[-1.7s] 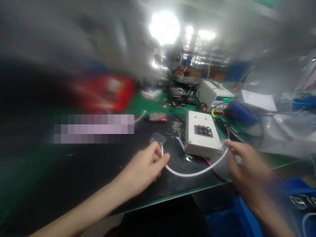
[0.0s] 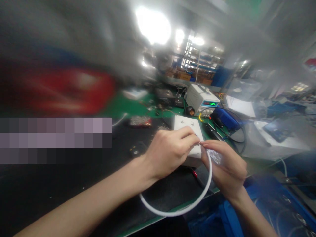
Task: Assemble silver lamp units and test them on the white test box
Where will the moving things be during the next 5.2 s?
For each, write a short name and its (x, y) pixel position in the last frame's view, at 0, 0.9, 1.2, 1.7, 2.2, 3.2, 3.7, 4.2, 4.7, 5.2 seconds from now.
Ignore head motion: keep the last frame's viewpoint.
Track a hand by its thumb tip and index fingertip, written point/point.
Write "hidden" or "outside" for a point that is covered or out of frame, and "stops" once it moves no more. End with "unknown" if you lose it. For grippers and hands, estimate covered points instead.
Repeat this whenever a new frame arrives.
black electronic module with white cable: (165, 214) (174, 186) (171, 193) (171, 193) (160, 208) (141, 170) (125, 190) (124, 190) (123, 190) (121, 189)
soldering iron with black handle: hidden (204, 112) (178, 94) (178, 94) (178, 94) (188, 105) (193, 111) (190, 119) stops
left hand: (195, 144)/(199, 143) (194, 137)/(196, 135) (194, 137)/(198, 137) (194, 132)/(196, 133) (194, 134)/(199, 139) (161, 114)/(163, 118) (157, 113)/(156, 116) stops
right hand: (203, 153)/(204, 147) (204, 135)/(206, 132) (200, 138)/(203, 135) (203, 138)/(205, 134) (199, 151)/(191, 143) (189, 81)/(186, 87) (213, 113)/(205, 111) (208, 121)/(201, 118) (206, 121)/(200, 118) (205, 120)/(200, 118)

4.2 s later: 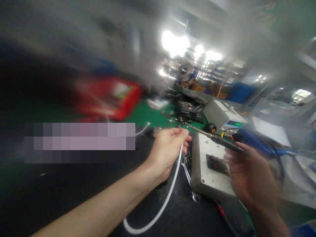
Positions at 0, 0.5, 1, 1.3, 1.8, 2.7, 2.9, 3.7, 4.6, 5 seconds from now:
black electronic module with white cable: (156, 220) (155, 220) (154, 219) (154, 218) (154, 218) (154, 218) (154, 219) (156, 220) (161, 219) (188, 195)
soldering iron with black handle: (221, 142) (221, 142) (221, 142) (221, 141) (221, 140) (222, 143) (222, 140) (222, 145) (240, 123) (230, 101)
right hand: (245, 149)/(238, 144) (243, 148)/(236, 143) (243, 148)/(235, 144) (245, 148)/(237, 144) (245, 147)/(238, 144) (248, 149)/(240, 145) (250, 149)/(241, 145) (253, 152)/(241, 148) (264, 123)/(251, 126) (244, 93)/(237, 101)

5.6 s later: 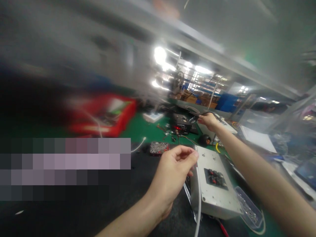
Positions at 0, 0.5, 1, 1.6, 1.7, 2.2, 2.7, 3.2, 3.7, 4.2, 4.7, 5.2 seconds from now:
black electronic module with white cable: (199, 214) outside outside outside outside outside outside outside outside outside outside outside
left hand: (199, 153)/(198, 155) (205, 160)/(197, 154) (222, 181)/(221, 178) (224, 189)/(225, 180) (223, 189)/(224, 181) (221, 189)/(225, 180) (221, 189)/(223, 177) (220, 189)/(221, 178) (220, 189)/(222, 179) (219, 190)/(217, 177) stops
right hand: (196, 114)/(196, 116) (219, 177)/(210, 166) (238, 175)/(237, 169) (235, 175)/(234, 172) (235, 175)/(234, 172) (232, 176)/(231, 172) (228, 170)/(228, 168) (226, 172)/(227, 170) (225, 173)/(225, 171) (223, 171)/(222, 168) (222, 172)/(222, 169) (223, 173)/(221, 170)

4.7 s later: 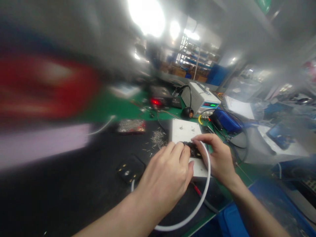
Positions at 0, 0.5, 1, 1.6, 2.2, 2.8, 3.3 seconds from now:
black electronic module with white cable: (168, 228) (167, 230) (166, 233) (131, 176) (125, 178) hidden outside
left hand: (191, 163)/(191, 152) (191, 163)/(192, 151) (191, 164)/(191, 152) (130, 171)/(131, 151) (122, 189)/(123, 160) unknown
right hand: (197, 144)/(197, 141) (198, 144)/(195, 142) (196, 146)/(193, 145) (198, 129)/(197, 125) (181, 129)/(185, 128) unknown

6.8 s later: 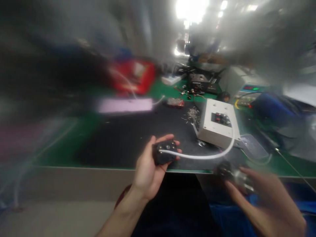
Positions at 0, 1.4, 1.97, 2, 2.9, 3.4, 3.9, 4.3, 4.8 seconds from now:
black electronic module with white cable: (165, 152) (166, 150) (166, 148) (166, 148) (168, 144) (170, 143) stops
silver threaded metal lamp unit: hidden (188, 159) (186, 156) (187, 156) (181, 148) (182, 148) (183, 149) (183, 150) (187, 152)
left hand: (157, 139)/(172, 137) (160, 147)/(172, 136) (160, 146)/(172, 135) (160, 146)/(172, 135) (163, 140)/(172, 133) (167, 137)/(176, 133) (165, 134)/(174, 135) (165, 135)/(174, 134) (167, 136)/(177, 134)

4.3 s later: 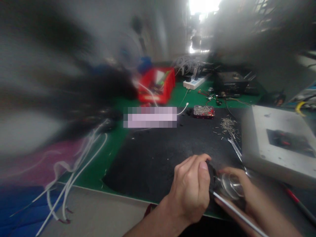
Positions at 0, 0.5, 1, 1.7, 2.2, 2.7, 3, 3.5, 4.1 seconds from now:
black electronic module with white cable: (211, 179) (214, 178) (218, 176) (215, 175) (210, 175) (214, 176) (213, 174) (215, 176) (221, 164)
silver threaded metal lamp unit: (230, 186) (236, 189) (242, 191) (237, 189) (230, 190) (234, 191) (232, 190) (234, 191) (240, 182)
left hand: (205, 165)/(215, 160) (211, 170)/(221, 163) (211, 157)/(225, 160) (207, 157)/(219, 159) (202, 154)/(216, 163) (203, 156)/(218, 164) (202, 155)/(219, 165) (205, 159)/(220, 165) (226, 164)/(217, 135)
right hand: (223, 195)/(222, 176) (230, 197)/(228, 178) (231, 195)/(232, 176) (224, 198)/(225, 175) (222, 198)/(219, 180) (223, 200)/(222, 179) (222, 201)/(222, 177) (223, 203)/(223, 178) (244, 187)/(226, 163)

